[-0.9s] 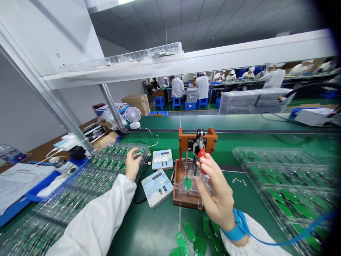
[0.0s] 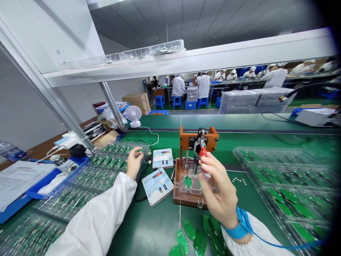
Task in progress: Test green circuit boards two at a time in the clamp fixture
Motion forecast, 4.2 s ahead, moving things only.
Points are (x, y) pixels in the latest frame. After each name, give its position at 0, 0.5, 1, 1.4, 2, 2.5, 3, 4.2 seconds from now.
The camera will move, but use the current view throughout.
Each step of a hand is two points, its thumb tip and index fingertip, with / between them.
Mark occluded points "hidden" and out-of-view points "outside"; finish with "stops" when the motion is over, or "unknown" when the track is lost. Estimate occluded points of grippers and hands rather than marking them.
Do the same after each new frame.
red-handled clamp lever: (204, 154) (203, 158) (199, 114) stops
green circuit board: (188, 181) (188, 181) (188, 181) (188, 181) (189, 186) (219, 216) outside hidden
green circuit board: (201, 184) (201, 184) (201, 184) (201, 184) (202, 189) (225, 217) outside hidden
left hand: (142, 154)/(140, 149) (143, 155)/(143, 150) (145, 155)/(144, 151) (175, 172)/(178, 171) (186, 185)/(183, 178) (195, 209)/(200, 208) (191, 212)/(203, 210) (182, 232)/(183, 237)
right hand: (203, 174)/(200, 164) (205, 170)/(198, 162) (199, 103)/(193, 109) (218, 164)/(218, 165) (204, 185)/(203, 184) (219, 208)/(218, 210) outside (234, 249)/(229, 239)

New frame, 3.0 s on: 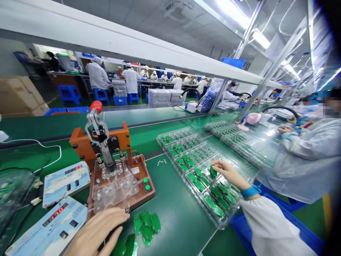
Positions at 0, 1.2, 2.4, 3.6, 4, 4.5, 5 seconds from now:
red-handled clamp lever: (96, 108) (96, 108) (96, 108) (98, 109) (13, 178) (88, 167) (89, 168)
green circuit board: outside outside (106, 201) (89, 208) stops
green circuit board: hidden (151, 229) (121, 194) (108, 199) stops
left hand: (114, 232)/(127, 219) outside (113, 204)/(112, 195) (28, 196)/(39, 192) (38, 197)/(50, 192) (60, 199)/(62, 186) (81, 221)/(77, 185)
right hand: (211, 166)/(211, 166) (158, 230)/(155, 224) (129, 192)/(124, 187) (94, 89)/(96, 105) (77, 166)/(6, 156) (107, 189)/(72, 193) (106, 191)/(75, 192)

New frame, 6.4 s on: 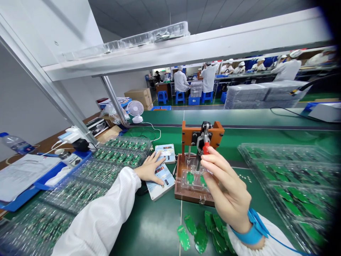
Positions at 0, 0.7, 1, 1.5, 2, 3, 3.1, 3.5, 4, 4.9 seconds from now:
left hand: (165, 187)/(165, 157) (148, 147)/(145, 147) (144, 149)/(141, 146) (143, 149)/(142, 146) (142, 152)/(142, 146) stops
right hand: (207, 173)/(202, 162) (210, 174)/(201, 163) (215, 173)/(203, 163) (222, 174)/(209, 157) (218, 172)/(203, 162) (211, 171)/(202, 159) (211, 171)/(202, 159) (211, 172)/(203, 160) (209, 172)/(203, 160) (209, 170)/(205, 157)

